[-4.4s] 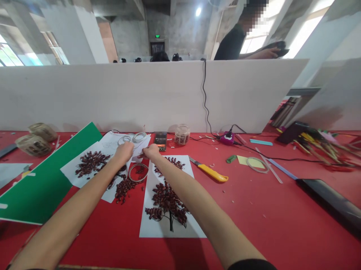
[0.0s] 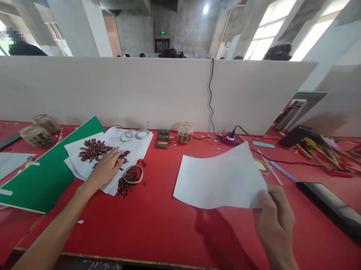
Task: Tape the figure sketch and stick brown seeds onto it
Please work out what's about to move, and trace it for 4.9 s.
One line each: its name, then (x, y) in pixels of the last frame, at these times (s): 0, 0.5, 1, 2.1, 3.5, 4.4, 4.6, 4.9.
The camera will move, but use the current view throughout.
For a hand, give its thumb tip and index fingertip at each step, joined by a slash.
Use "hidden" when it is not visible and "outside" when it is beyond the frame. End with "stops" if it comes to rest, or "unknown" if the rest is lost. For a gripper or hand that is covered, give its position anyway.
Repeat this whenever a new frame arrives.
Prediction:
white sheet with pencil figure sketch: (221, 180) (181, 177) (174, 192) (176, 189) (175, 187) (175, 193) stops
left hand: (124, 160)/(125, 151) (148, 156)/(152, 152) (152, 167)/(157, 161) (171, 180)/(174, 164) (157, 149)/(157, 149) (155, 160)/(151, 154) (151, 158)/(150, 149) (177, 186)/(174, 169)
right hand: (260, 190)/(256, 195) (192, 220)/(186, 217) (208, 225)/(193, 217) (171, 180)/(171, 164) (178, 178)/(178, 165) (181, 180)/(181, 166) (178, 180)/(179, 166) (180, 188)/(179, 173)

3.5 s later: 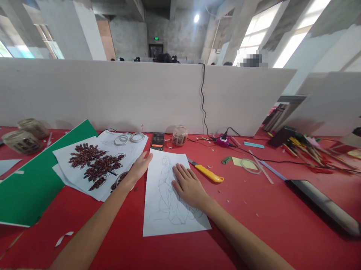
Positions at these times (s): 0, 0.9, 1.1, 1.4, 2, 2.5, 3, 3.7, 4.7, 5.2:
thin white tape roll: (122, 180) (122, 180) (122, 180) (122, 180) (122, 180) (122, 180) (127, 181) (167, 167) (158, 166) (157, 167)
left hand: (152, 153)/(152, 152) (151, 164)/(147, 158) (146, 161)/(145, 153) (173, 189)/(169, 172) (168, 175)/(170, 164) (174, 224)/(176, 199) (128, 187)/(131, 184) (168, 172)/(171, 173) (163, 175)/(166, 174) (164, 173)/(167, 174)
right hand: (174, 181)/(173, 168) (177, 183)/(176, 169) (174, 184)/(175, 169) (176, 191)/(175, 176) (173, 214)/(167, 192) (168, 173)/(167, 161) (165, 168)/(162, 159) (172, 176)/(170, 164) (169, 177)/(167, 175) (168, 174)/(167, 169)

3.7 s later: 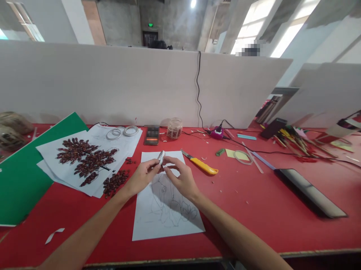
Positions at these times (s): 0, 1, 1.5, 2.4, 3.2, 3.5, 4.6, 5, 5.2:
thin white tape roll: (160, 160) (152, 156) (152, 155) (152, 164) (140, 150) stops
left hand: (162, 165)/(165, 166) (157, 168)/(160, 167) (159, 166)/(161, 167) (158, 169)/(161, 175) (155, 164)/(158, 162) (159, 166)/(160, 169) (160, 167)/(161, 166) (161, 173)/(166, 174) (162, 174)/(168, 176)
right hand: (166, 168)/(164, 157) (163, 170)/(161, 168) (162, 167)/(161, 162) (162, 168)/(160, 170) (166, 167)/(165, 164) (164, 169)/(162, 166) (166, 159)/(169, 162) (164, 153)/(165, 153) (163, 154)/(163, 153)

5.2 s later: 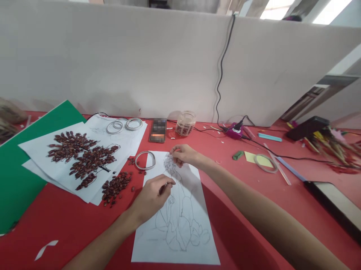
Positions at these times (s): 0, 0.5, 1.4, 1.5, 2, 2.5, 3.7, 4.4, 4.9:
left hand: (171, 184)/(177, 186) (171, 187)/(177, 189) (171, 187)/(177, 189) (170, 186)/(177, 186) (176, 193)/(176, 172) (176, 178)/(168, 159) (170, 176)/(165, 159) (169, 169)/(166, 158) (169, 169)/(167, 158)
right hand: (171, 155)/(171, 154) (172, 157)/(171, 157) (171, 158)/(169, 158) (171, 157)/(170, 156) (172, 150)/(173, 152) (169, 151)/(168, 152) (168, 153)/(169, 156) (169, 153)/(168, 157) (178, 159)/(166, 152)

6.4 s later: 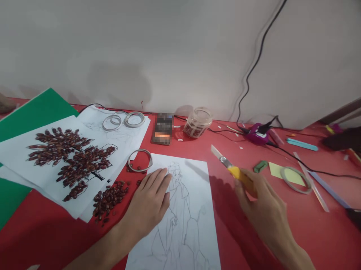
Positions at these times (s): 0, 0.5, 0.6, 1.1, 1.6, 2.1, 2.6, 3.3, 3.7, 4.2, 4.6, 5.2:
yellow utility knife: (237, 173) (196, 174) (197, 174) (198, 179) (182, 208) (180, 190) (194, 175) (196, 173) (199, 170) (190, 174) stops
left hand: (166, 191)/(172, 175) (168, 188)/(173, 173) (168, 187)/(173, 173) (182, 185)/(184, 185) (176, 197)/(169, 212) (175, 187)/(175, 206) (175, 187)/(179, 186) (176, 183)/(175, 176) stops
right hand: (237, 180)/(237, 167) (206, 180)/(199, 173) (206, 181)/(200, 174) (204, 185)/(200, 175) (201, 176)/(197, 155) (188, 197)/(184, 177) (201, 181)/(194, 174) (202, 177)/(196, 172) (205, 174)/(199, 168) (193, 181)/(190, 171) (192, 181)/(190, 172) (193, 181)/(192, 174)

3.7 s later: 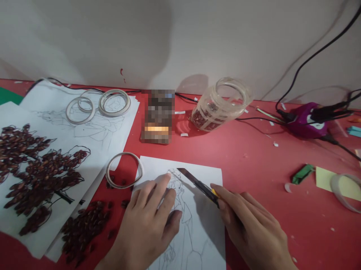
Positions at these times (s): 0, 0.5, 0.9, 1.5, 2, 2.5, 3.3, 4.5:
yellow utility knife: (213, 197) (197, 200) (197, 200) (199, 202) (215, 197) (202, 196) (202, 191) (202, 209)
left hand: (176, 206)/(173, 192) (175, 204)/(173, 191) (175, 203)/(172, 191) (173, 206)/(173, 192) (167, 205)/(170, 198) (162, 203)/(167, 195) (161, 201)/(167, 194) (167, 225)/(157, 192)
right hand: (221, 200)/(211, 186) (202, 209)/(197, 190) (199, 206)/(197, 190) (201, 209)/(199, 194) (219, 201)/(215, 184) (221, 202)/(200, 190) (219, 199)/(200, 185) (213, 222)/(203, 201)

